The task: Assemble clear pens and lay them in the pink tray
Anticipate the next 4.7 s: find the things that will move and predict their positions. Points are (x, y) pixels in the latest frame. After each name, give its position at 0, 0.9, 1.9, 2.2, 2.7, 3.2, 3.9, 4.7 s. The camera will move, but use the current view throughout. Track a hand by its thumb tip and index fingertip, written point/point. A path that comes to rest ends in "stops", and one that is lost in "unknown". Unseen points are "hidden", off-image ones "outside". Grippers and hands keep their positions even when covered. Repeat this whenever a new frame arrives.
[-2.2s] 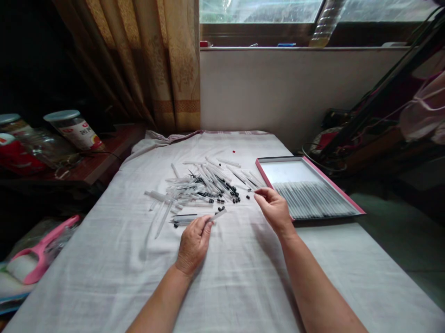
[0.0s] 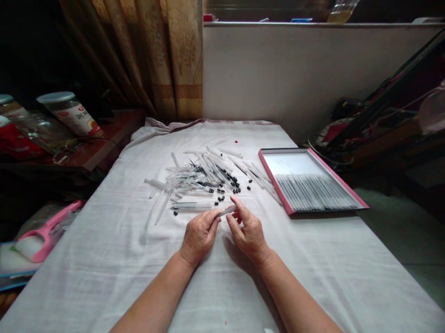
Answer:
right hand: (230, 216)/(230, 195) (247, 193)/(243, 191) (240, 211)/(235, 208) (242, 213)/(235, 211) (243, 212)/(237, 215) (241, 212)/(241, 222) (242, 214)/(237, 209) (241, 215)/(238, 216)

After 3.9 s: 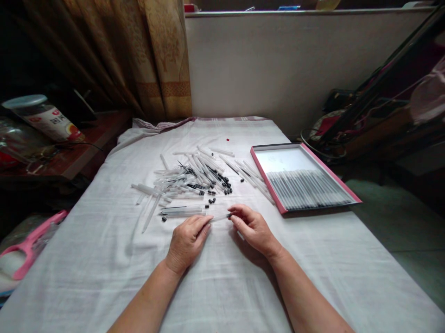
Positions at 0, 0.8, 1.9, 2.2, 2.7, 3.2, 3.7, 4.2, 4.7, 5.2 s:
clear pen barrel: (217, 218) (217, 220) (200, 213) (192, 204) (178, 201) (183, 204) (188, 206) (211, 218) (211, 216) (176, 205)
small black end plug: (230, 215) (229, 217) (208, 202) (193, 193) hidden hidden hidden (222, 210) (221, 209) (167, 199)
clear pen cap: hidden hidden hidden hidden hidden hidden (200, 182) (230, 200) (231, 203) (227, 202)
left hand: (209, 226)/(214, 218) (209, 226)/(215, 219) (199, 217)/(199, 213) (193, 211)/(195, 210) (177, 207)/(183, 209) (167, 204)/(173, 209) (189, 210)/(190, 211) (207, 224)/(210, 219) (206, 224)/(211, 216) (185, 209)/(183, 209)
right hand: (232, 217)/(227, 212) (232, 219)/(229, 220) (229, 211)/(230, 220) (224, 197)/(220, 196) (209, 195)/(206, 194) (184, 191)/(187, 191) (197, 186)/(196, 180) (230, 197)/(233, 198) (227, 203)/(229, 203) (227, 203)/(225, 201)

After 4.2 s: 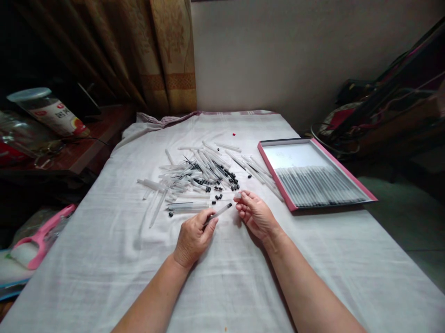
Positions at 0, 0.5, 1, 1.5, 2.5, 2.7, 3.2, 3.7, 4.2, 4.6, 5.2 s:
clear pen barrel: (218, 214) (218, 212) (183, 200) (202, 216) (222, 218) (221, 220) (224, 214) (238, 199) (339, 184) (336, 183) hidden
small black end plug: (229, 205) (228, 205) (173, 194) (187, 204) (213, 224) (212, 225) (215, 221) (226, 215) hidden hidden hidden
clear pen cap: (238, 196) (238, 199) (235, 198) (236, 196) (234, 208) (233, 211) (235, 204) (252, 180) hidden hidden hidden
left hand: (214, 220)/(217, 214) (213, 220)/(218, 212) (192, 205)/(190, 204) (190, 209)/(206, 210) (217, 226)/(220, 220) (217, 227)/(221, 220) (217, 222)/(220, 216) (219, 218)/(220, 221) (221, 222)/(220, 218) (220, 221)/(218, 218) (206, 216)/(211, 211)
right hand: (238, 192)/(240, 194) (235, 198)/(236, 199) (235, 199)/(232, 196) (236, 198)/(234, 197) (231, 210)/(229, 209) (230, 211)/(229, 211) (231, 202)/(233, 205) (240, 195)/(235, 198) (336, 178)/(339, 178) (338, 182)/(336, 182) (250, 166)/(248, 167)

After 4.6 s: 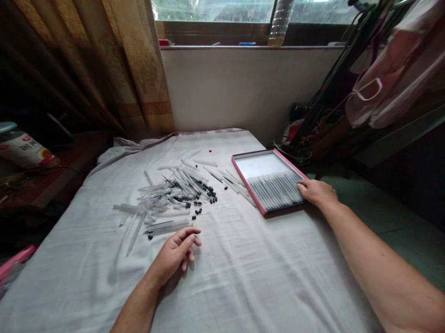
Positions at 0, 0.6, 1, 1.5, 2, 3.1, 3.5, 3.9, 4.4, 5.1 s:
clear pen barrel: hidden hidden hidden (196, 217) (182, 226) (173, 229) (182, 228) (187, 228) (183, 225) (195, 230)
thin black ink refill: hidden hidden hidden hidden (201, 190) (213, 208) (207, 211) (190, 225) hidden hidden
small black end plug: hidden hidden hidden hidden hidden hidden hidden hidden (202, 209) (208, 220)
left hand: (198, 236)/(199, 233) (185, 232)/(191, 227) (182, 230)/(190, 226) (191, 243)/(193, 233) (183, 234)/(184, 229) (177, 230)/(179, 223) (180, 232)/(185, 224) (186, 234)/(189, 226) (181, 232)/(184, 224) (191, 238)/(195, 229)
right hand: (298, 185)/(298, 185) (225, 180)/(224, 180) (219, 179)/(220, 178) (203, 215)/(204, 213) (206, 199)/(205, 202) (234, 193)/(234, 196) (225, 198)/(225, 200) (196, 230)/(191, 215) (203, 211)/(201, 210) (208, 224)/(206, 220)

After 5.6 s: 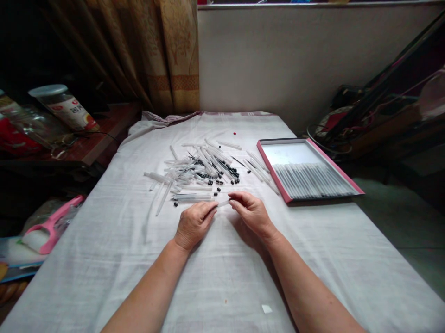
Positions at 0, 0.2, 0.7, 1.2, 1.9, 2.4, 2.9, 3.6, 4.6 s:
clear pen barrel: (220, 205) (222, 207) (221, 206) (222, 206) (227, 204) (228, 199) (226, 199) (227, 200) (247, 194)
small black end plug: (230, 199) (231, 202) (231, 204) (231, 205) (243, 197) (245, 194) (245, 194) (244, 197) hidden
left hand: (215, 211)/(219, 205) (216, 213)/(220, 206) (216, 212)/(220, 207) (216, 213)/(221, 207) (212, 208)/(214, 216) (210, 204)/(212, 213) (209, 203)/(210, 213) (210, 206)/(212, 203) (221, 190)/(221, 191)
right hand: (231, 202)/(227, 199) (231, 201)/(233, 210) (233, 204)/(229, 205) (233, 204)/(230, 208) (244, 196)/(241, 196) (246, 191)/(242, 192) (246, 191)/(242, 192) (243, 193)/(241, 197) (250, 198)/(246, 195)

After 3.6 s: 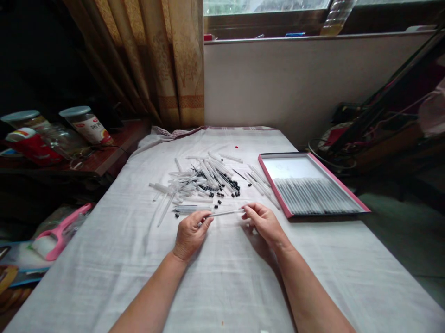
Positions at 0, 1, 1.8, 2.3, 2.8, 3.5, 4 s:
clear pen barrel: (227, 213) (247, 207) (240, 210) (234, 217) (233, 222) (239, 219) (239, 216)
dark pen cap: hidden hidden (216, 207) (217, 212) (218, 219) (216, 207) (200, 177)
left hand: (211, 219)/(212, 216) (222, 203)/(222, 203) (218, 208)/(216, 206) (220, 212)/(218, 210) (221, 222)/(222, 220) (216, 211)/(218, 207) (200, 183)/(200, 180)
right hand: (243, 207)/(241, 210) (250, 211)/(247, 209) (243, 214)/(239, 214) (236, 220)/(231, 220) (236, 225)/(230, 223) (241, 220)/(236, 224) (241, 218)/(237, 222)

